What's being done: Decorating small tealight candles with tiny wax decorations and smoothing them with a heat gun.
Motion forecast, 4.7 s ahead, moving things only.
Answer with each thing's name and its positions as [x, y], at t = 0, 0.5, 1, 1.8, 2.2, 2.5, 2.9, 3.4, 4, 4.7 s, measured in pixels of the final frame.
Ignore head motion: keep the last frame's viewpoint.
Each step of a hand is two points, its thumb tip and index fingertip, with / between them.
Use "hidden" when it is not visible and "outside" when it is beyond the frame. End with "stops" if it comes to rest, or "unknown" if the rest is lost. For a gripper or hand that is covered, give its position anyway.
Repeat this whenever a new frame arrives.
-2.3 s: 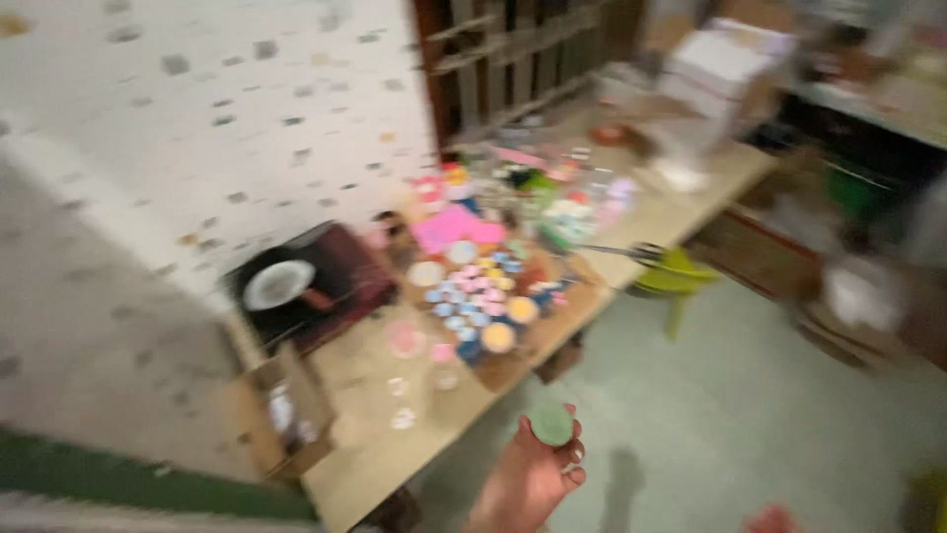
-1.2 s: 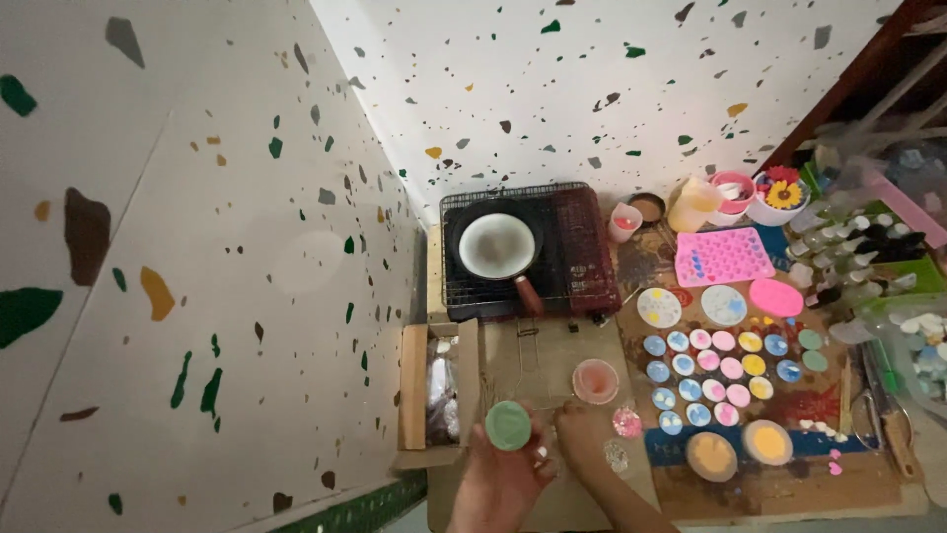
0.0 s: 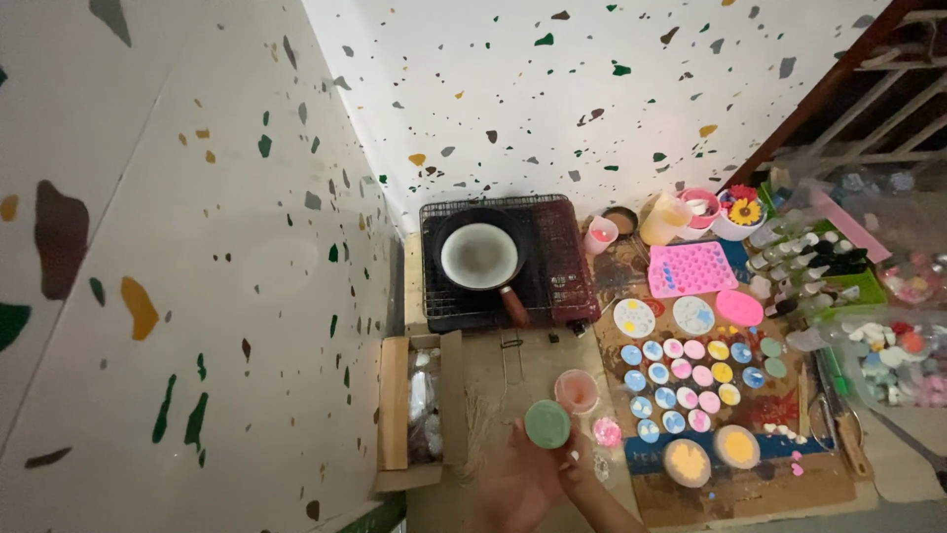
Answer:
green tealight candle: hidden [525, 412] [555, 436] [560, 435] [566, 439] [566, 441] [565, 445] [506, 415] [482, 421] [504, 430]
small white shell-shaped decoration: hidden [569, 449] [579, 447] [561, 453] [560, 456] [561, 458] [560, 461] [512, 429] [486, 434] [508, 444]
right hand: [563, 437]/[560, 414] [577, 443]/[572, 433] [583, 460]/[614, 414] [579, 466]/[602, 409] [578, 473]/[573, 459] [578, 473]/[572, 462] [577, 475]/[572, 464] [596, 429]/[591, 415] [534, 432]/[541, 432] [556, 480]/[566, 467]

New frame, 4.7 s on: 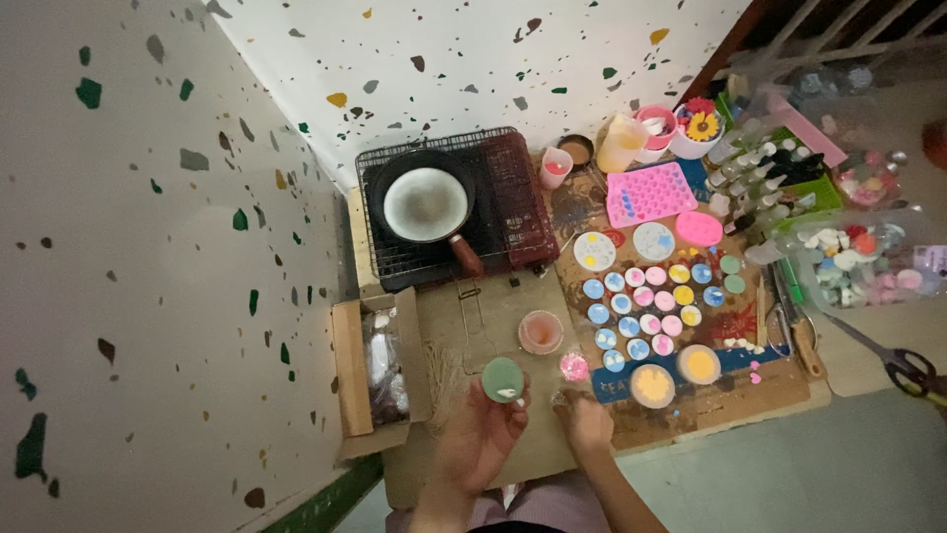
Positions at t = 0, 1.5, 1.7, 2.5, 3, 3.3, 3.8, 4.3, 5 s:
green tealight candle: [502, 379] [567, 408] [568, 416] [568, 409] [539, 392] [526, 382] [534, 386] [540, 380] [562, 393]
small white shell-shaped decoration: [506, 392] [569, 421] [565, 419] [550, 409] [540, 404] [527, 394] [541, 398] [548, 390] hidden
left hand: [472, 381]/[510, 369] [549, 398]/[574, 398] [554, 402]/[579, 406] [548, 403]/[579, 400] [512, 383]/[552, 380] [498, 379]/[530, 376] [509, 384]/[536, 374] [519, 386]/[535, 351] [545, 402]/[556, 363]
right hand: [559, 409]/[568, 396] [576, 425]/[574, 410] [580, 422]/[564, 403] [586, 453]/[559, 412] [603, 397]/[598, 379] [562, 415]/[564, 409] [565, 404]/[567, 407] [569, 400]/[575, 366] [582, 396]/[609, 353]

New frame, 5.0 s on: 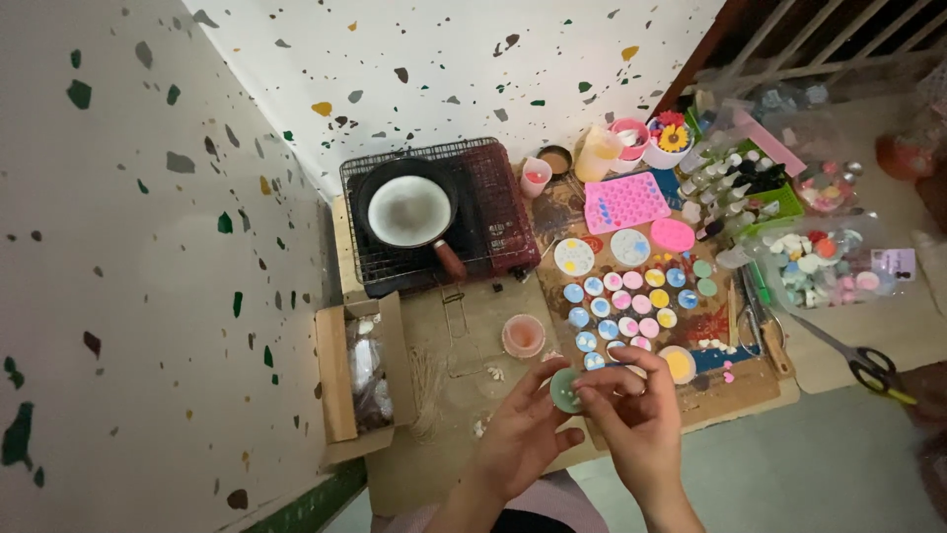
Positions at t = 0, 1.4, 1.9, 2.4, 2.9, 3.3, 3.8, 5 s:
green tealight candle: [567, 391] [570, 398] [576, 401] [560, 397] [452, 350] [479, 365] [600, 396] [589, 401]
small white shell-shaped decoration: hidden [579, 410] [574, 409] [569, 407] [456, 359] [485, 375] [605, 409] [592, 414]
left hand: [550, 398]/[562, 362] [553, 409]/[567, 369] [557, 411]/[570, 374] [544, 404]/[557, 366] [435, 353]/[454, 324] [460, 364]/[483, 342] [577, 393]/[600, 371] [569, 396]/[593, 379]
right hand: [586, 394]/[614, 352] [585, 398]/[609, 345] [577, 412]/[603, 349] [615, 381]/[621, 348] [596, 418]/[596, 413] [575, 381]/[582, 364] [614, 384]/[620, 370] [599, 381]/[599, 364]

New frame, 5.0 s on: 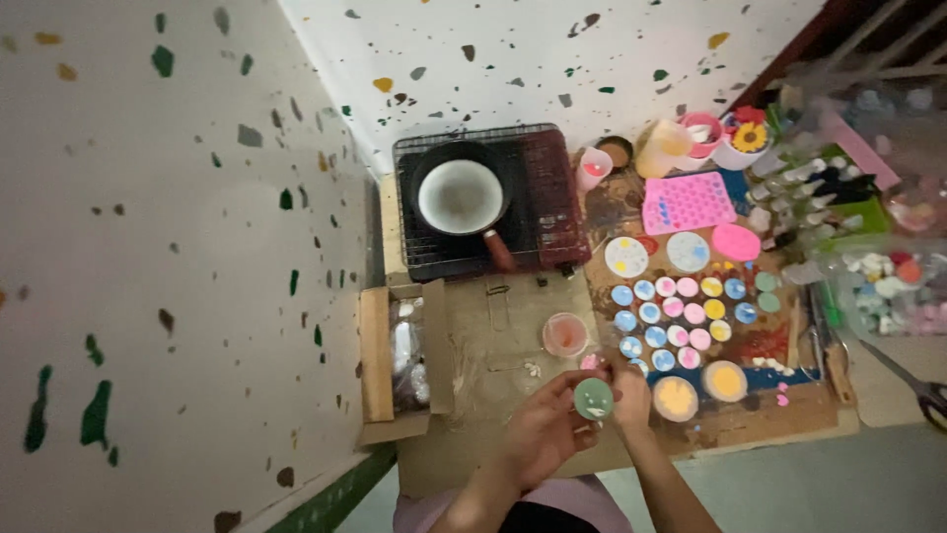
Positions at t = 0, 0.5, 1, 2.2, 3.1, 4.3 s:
green tealight candle: [592, 398] [574, 396] [587, 400] [586, 401] [562, 390] [568, 416]
small white shell-shaped decoration: [595, 412] [577, 409] [590, 414] [589, 416] [563, 403] [570, 429]
left hand: [571, 393]/[595, 376] [553, 391]/[579, 375] [561, 390]/[586, 378] [564, 390]/[593, 377] [540, 382]/[567, 365] [549, 399]/[580, 391]
right hand: [601, 375]/[601, 358] [611, 366]/[609, 355] [604, 393]/[593, 378] [617, 411]/[614, 386] [593, 388]/[598, 375] [603, 434]/[579, 417]

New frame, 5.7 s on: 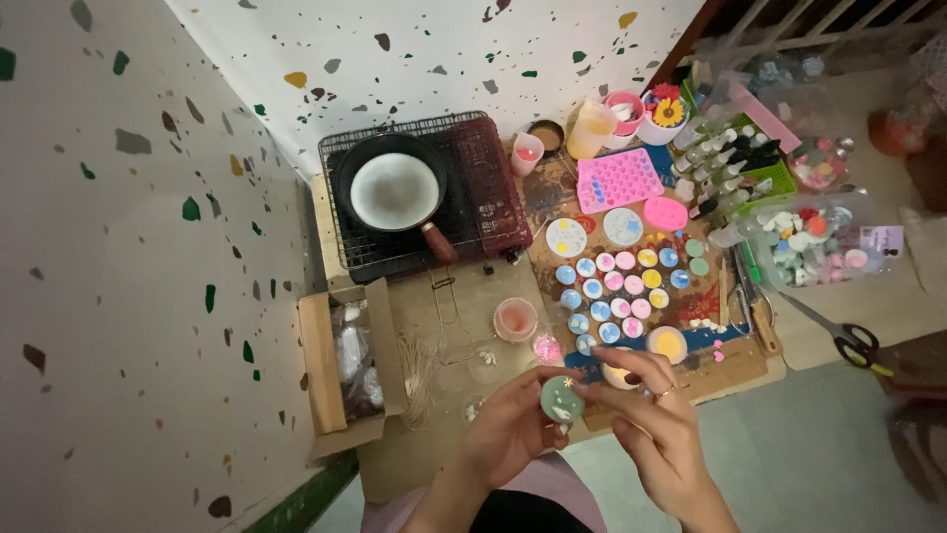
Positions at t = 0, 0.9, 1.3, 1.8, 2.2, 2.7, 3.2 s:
green tealight candle: [561, 398] [560, 393] [562, 388] [576, 386] [651, 352] [704, 324] [677, 288]
small white shell-shaped decoration: [561, 412] [559, 407] [567, 401] [587, 395] hidden hidden hidden
left hand: [540, 382]/[572, 373] [538, 379]/[571, 369] [541, 385]/[568, 362] [557, 393]/[569, 360] [549, 390]/[565, 367] [537, 355]/[545, 369] [501, 337]/[502, 355]
right hand: [613, 432]/[575, 393] [621, 434]/[588, 393] [602, 419]/[617, 381] [572, 416]/[620, 349] [637, 375]/[723, 329] [689, 343]/[754, 301] [672, 301]/[707, 262]

